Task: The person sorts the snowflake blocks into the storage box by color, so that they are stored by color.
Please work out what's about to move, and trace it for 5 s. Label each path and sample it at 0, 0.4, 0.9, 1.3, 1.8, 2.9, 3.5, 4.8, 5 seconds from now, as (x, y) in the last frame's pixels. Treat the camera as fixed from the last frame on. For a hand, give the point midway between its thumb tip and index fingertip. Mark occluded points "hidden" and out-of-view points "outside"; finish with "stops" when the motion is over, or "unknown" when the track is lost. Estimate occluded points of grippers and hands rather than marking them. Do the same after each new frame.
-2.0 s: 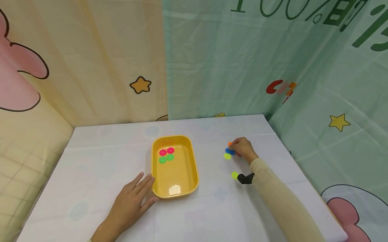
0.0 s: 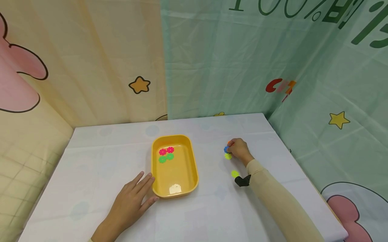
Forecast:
blue snowflake block: (227, 149) (224, 149) (219, 146) (216, 142) (208, 139) (195, 138) (182, 144) (165, 164) (165, 165)
right hand: (227, 149) (225, 148) (220, 144) (216, 140) (209, 136) (196, 135) (181, 141) (165, 162) (164, 163)

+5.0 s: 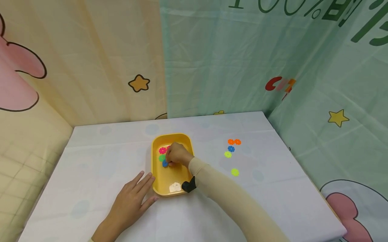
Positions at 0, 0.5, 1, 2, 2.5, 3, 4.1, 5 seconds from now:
right hand: (164, 161) (166, 163) (164, 163) (181, 137) (201, 132) (218, 135) (233, 146) (231, 151)

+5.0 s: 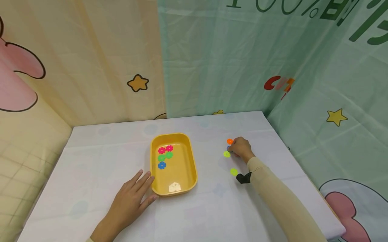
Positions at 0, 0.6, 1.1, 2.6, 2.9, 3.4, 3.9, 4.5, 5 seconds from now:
blue snowflake block: (229, 149) (228, 149) (224, 148) (194, 136) (186, 138) (175, 145) (170, 155) (169, 161) (170, 161)
right hand: (230, 150) (230, 150) (226, 146) (195, 133) (186, 136) (175, 143) (169, 153) (168, 158) (169, 159)

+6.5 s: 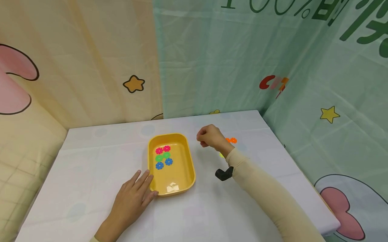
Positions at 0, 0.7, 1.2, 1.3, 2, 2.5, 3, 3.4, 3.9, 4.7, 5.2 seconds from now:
yellow snowflake block: (221, 155) (221, 155) (221, 155) (221, 155) (222, 155) (221, 155) (221, 155) (221, 155) (220, 155) (213, 155) (205, 147)
right hand: (195, 139) (222, 146) (225, 151) (224, 153) (221, 155) (221, 157) (221, 157) (221, 157) (220, 157) (214, 154) (205, 146)

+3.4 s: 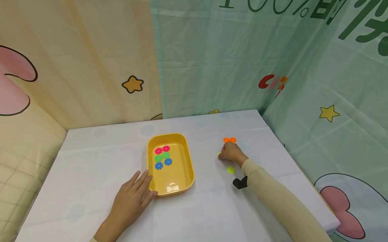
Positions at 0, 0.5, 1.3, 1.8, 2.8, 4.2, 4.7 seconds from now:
yellow snowflake block: (220, 155) (219, 155) (213, 155) (204, 147) (178, 146) (159, 173) (158, 174)
right hand: (220, 157) (220, 157) (213, 154) (204, 146) (178, 144) (159, 171) (158, 172)

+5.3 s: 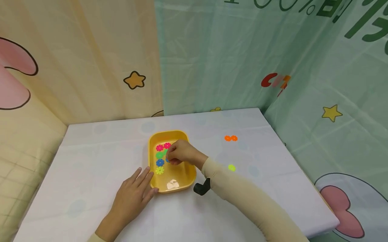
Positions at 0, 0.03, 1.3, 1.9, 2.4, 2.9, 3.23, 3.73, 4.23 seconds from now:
yellow snowflake block: (232, 167) (232, 167) (232, 167) (232, 167) (231, 167) (229, 168) (228, 169) (224, 167) (213, 161)
right hand: (165, 159) (166, 158) (228, 153) (230, 161) (230, 168) (228, 171) (228, 171) (224, 166) (215, 158)

